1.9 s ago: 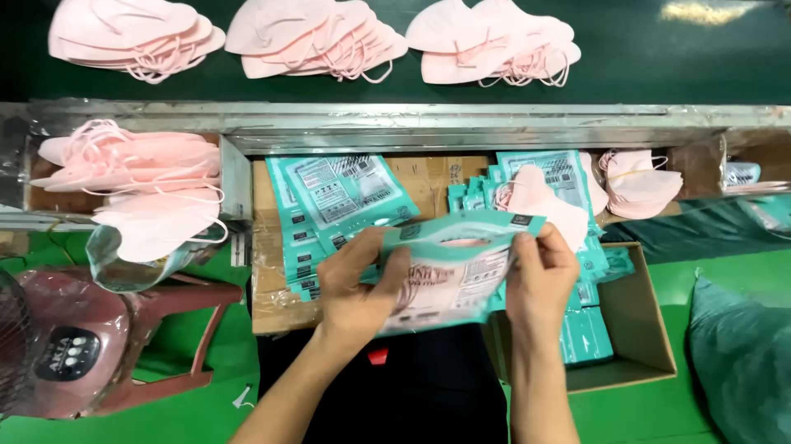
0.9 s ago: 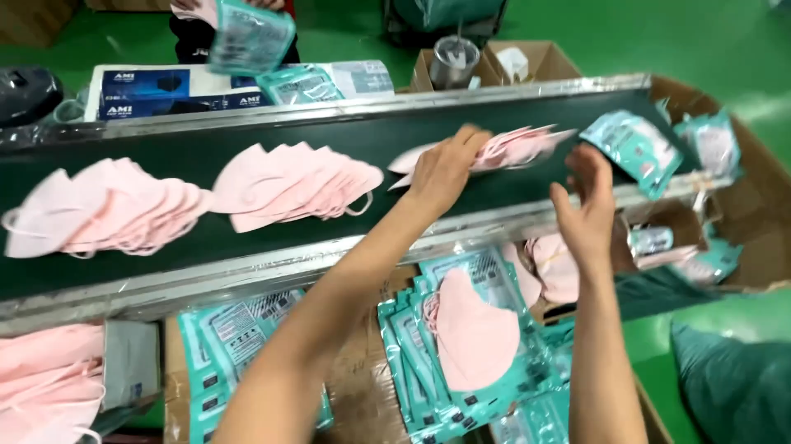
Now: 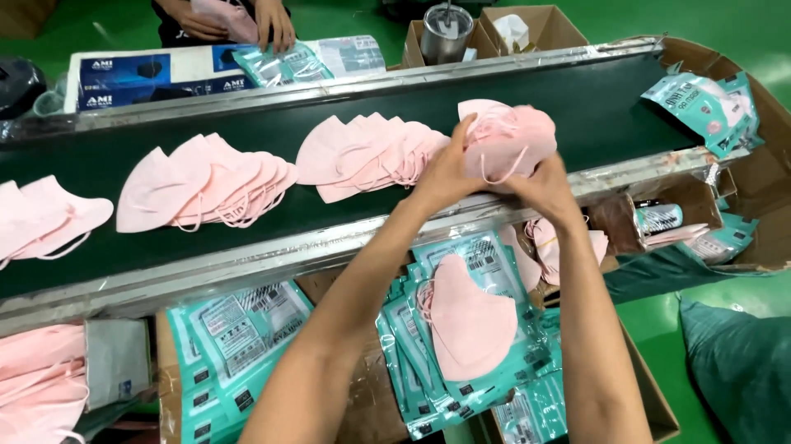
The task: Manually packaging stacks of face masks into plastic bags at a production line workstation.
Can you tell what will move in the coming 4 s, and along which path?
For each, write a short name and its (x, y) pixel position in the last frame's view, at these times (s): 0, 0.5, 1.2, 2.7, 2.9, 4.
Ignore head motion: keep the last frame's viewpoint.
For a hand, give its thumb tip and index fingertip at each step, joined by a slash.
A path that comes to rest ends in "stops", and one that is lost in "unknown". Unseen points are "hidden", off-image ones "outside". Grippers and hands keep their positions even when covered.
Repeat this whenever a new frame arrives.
stack of pink masks: (507, 144) (483, 260) (354, 335) (333, 347) (326, 345) (329, 340)
teal plastic mask bag: (250, 331) (250, 331) (250, 331) (240, 329) (232, 345) (275, 332)
left hand: (496, 184)/(471, 112) (425, 290)/(403, 235) (351, 380)/(342, 345) (284, 351)/(289, 339) (272, 357)/(273, 350) (308, 386)/(305, 372)
right hand: (494, 180)/(511, 136) (462, 292)/(476, 248) (468, 159)/(473, 137) (341, 332)/(338, 322) (325, 329)/(328, 313) (343, 395)/(336, 379)

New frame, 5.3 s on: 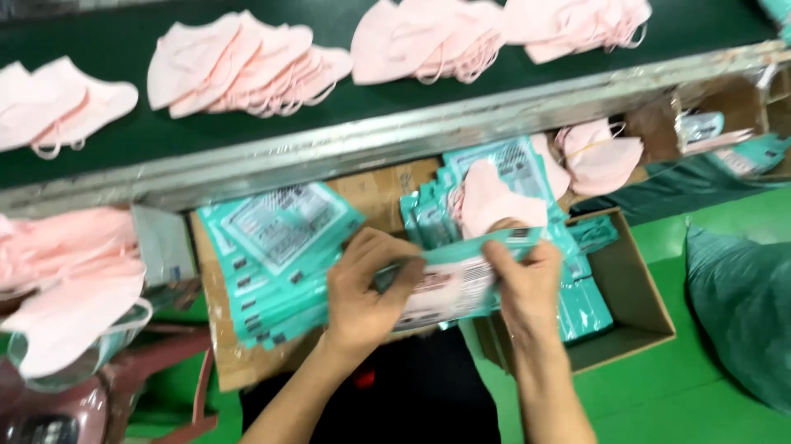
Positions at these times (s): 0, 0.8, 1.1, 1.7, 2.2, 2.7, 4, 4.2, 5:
teal plastic mask bag: (452, 281) outside hidden hidden hidden hidden hidden hidden hidden
stack of pink masks: (577, 25) (640, 25) (411, 286) (378, 335) (401, 262) (329, 257) (315, 313) (327, 324) (323, 316)
teal plastic mask bag: (284, 227) (284, 227) (284, 227) (284, 227) (281, 228) (289, 218) (294, 224) (299, 240) (320, 297)
left hand: (413, 261)/(412, 255) (473, 255)/(470, 213) (434, 296)/(412, 251) (402, 327)/(350, 279) (320, 258)/(312, 248) (324, 232)/(326, 228) (311, 308)/(305, 305) (267, 294)/(250, 262) (395, 395)/(393, 377)
right hand: (490, 243)/(497, 243) (626, 36)/(729, 15) (442, 330)/(486, 247) (390, 335)/(407, 262) (437, 240)/(430, 234) (354, 221)/(347, 214) (349, 268)/(350, 253) (353, 281)/(358, 261) (390, 314)/(394, 281)

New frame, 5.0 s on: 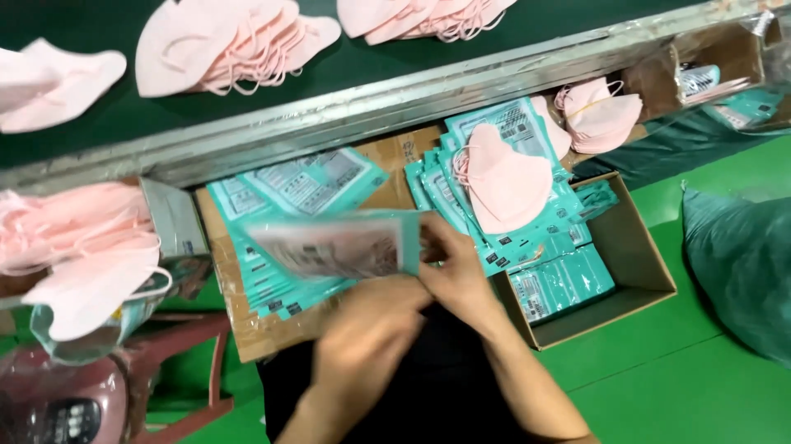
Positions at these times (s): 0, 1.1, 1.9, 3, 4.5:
stack of pink masks: (346, 248) (474, 195) hidden hidden hidden
teal plastic mask bag: (336, 247) (481, 189) outside stops
stack of pink masks: (423, 17) (423, 17) outside outside (376, 246)
teal plastic mask bag: (315, 187) (315, 187) (315, 187) (315, 187) (320, 207)
left hand: (419, 320)/(417, 301) (456, 161)/(450, 148) outside (442, 37)/outside (323, 240)/(320, 237)
right hand: (406, 258)/(407, 226) (502, 167)/(501, 165) (482, 5)/outside (431, 22)/outside (390, 217)/(383, 206)

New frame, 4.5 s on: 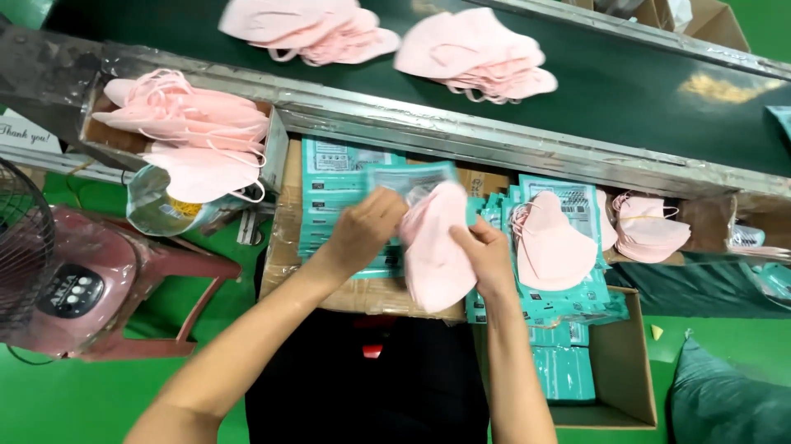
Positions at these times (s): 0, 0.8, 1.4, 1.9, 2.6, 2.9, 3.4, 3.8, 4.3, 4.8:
stack of pink masks: (436, 247) (457, 265) (453, 228) (444, 236) (497, 295) (480, 280) hidden hidden hidden hidden
teal plastic mask bag: (410, 191) (450, 181) (417, 202) (438, 241) (482, 295) (465, 284) (757, 104) stops
stack of pink masks: (309, 28) (309, 28) (309, 28) (309, 28) (309, 28) (309, 28) (397, 34) (510, 25) (482, 43) (498, 87)
left hand: (395, 221)/(398, 216) (436, 266)/(431, 243) (424, 253)/(419, 242) (480, 319)/(482, 297) (460, 257)/(466, 248) (466, 261)/(464, 250) (420, 70)/(428, 35) (491, 47)/outside (466, 90)/(449, 2) (384, 185)/(379, 180)
right hand: (452, 230)/(448, 218) (475, 249)/(478, 239) (457, 272)/(449, 267) (487, 277)/(489, 264) (552, 259)/(553, 251) (516, 260)/(515, 259) (558, 93)/(587, 59) (499, 57)/(509, 43) (459, 68)/outside (519, 96)/(514, 82)

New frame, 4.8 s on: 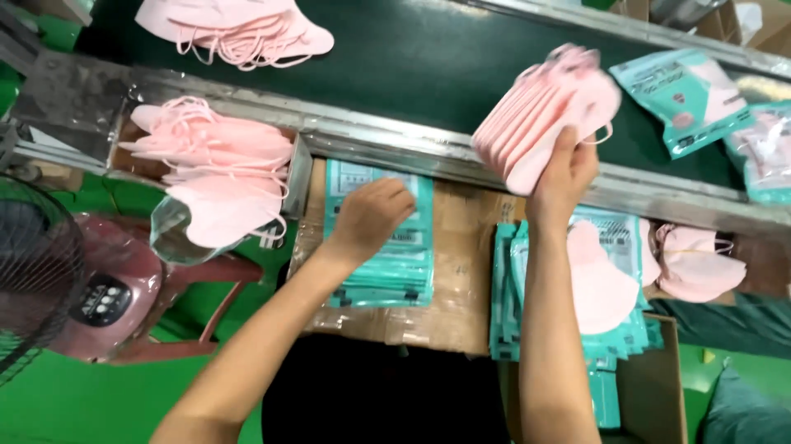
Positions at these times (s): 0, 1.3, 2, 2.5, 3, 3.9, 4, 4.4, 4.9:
stack of pink masks: (546, 120) (458, 278) (476, 237) (525, 316) (489, 360) hidden hidden hidden hidden
teal plastic mask bag: (378, 197) (445, 199) (458, 224) (491, 295) (470, 334) (710, 115) stops
stack of pink masks: (235, 28) (235, 28) (235, 28) (235, 28) (235, 28) (437, 42) (535, 35) (517, 66) (504, 72)
left hand: (412, 210)/(406, 205) (450, 290)/(449, 282) (477, 321)/(479, 305) (487, 330)/(503, 311) (451, 303)/(460, 295) (434, 67)/(452, 38) (496, 44)/(517, 15) (490, 126)/(476, 15) (470, 122)/(449, 40)
right hand: (569, 125)/(563, 107) (472, 268)/(489, 249) (488, 292)/(480, 277) (528, 329)/(561, 307) (559, 317)/(557, 311) (592, 127)/(621, 90) (595, 97)/(640, 36) (509, 105)/(530, 63) (518, 93)/(518, 85)

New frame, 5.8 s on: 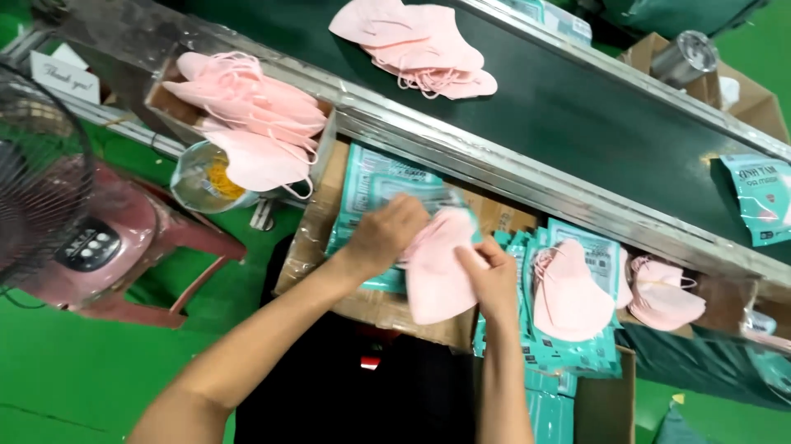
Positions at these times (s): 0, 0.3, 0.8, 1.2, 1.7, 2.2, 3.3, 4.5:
stack of pink masks: (440, 265) (469, 270) (465, 252) (482, 281) (509, 352) (665, 224) hidden hidden
teal plastic mask bag: (402, 203) (455, 202) (417, 205) (469, 280) (485, 343) (609, 217) (658, 192) (658, 192)
stack of pink masks: (570, 294) (570, 294) (570, 294) (570, 294) (570, 294) (570, 294) (607, 305) (451, 251)
left hand: (414, 227)/(421, 220) (455, 282)/(456, 277) (434, 261)/(429, 255) (496, 338)/(509, 313) (451, 292)/(457, 281) (497, 277)/(497, 218) (583, 315)/(608, 254) (391, 229)/(390, 228)
right hand: (465, 250)/(462, 246) (484, 260)/(490, 250) (467, 294)/(456, 277) (497, 320)/(519, 306) (552, 326)/(553, 321) (674, 244)/(684, 252) (582, 315)/(607, 287) (485, 242)/(474, 233)

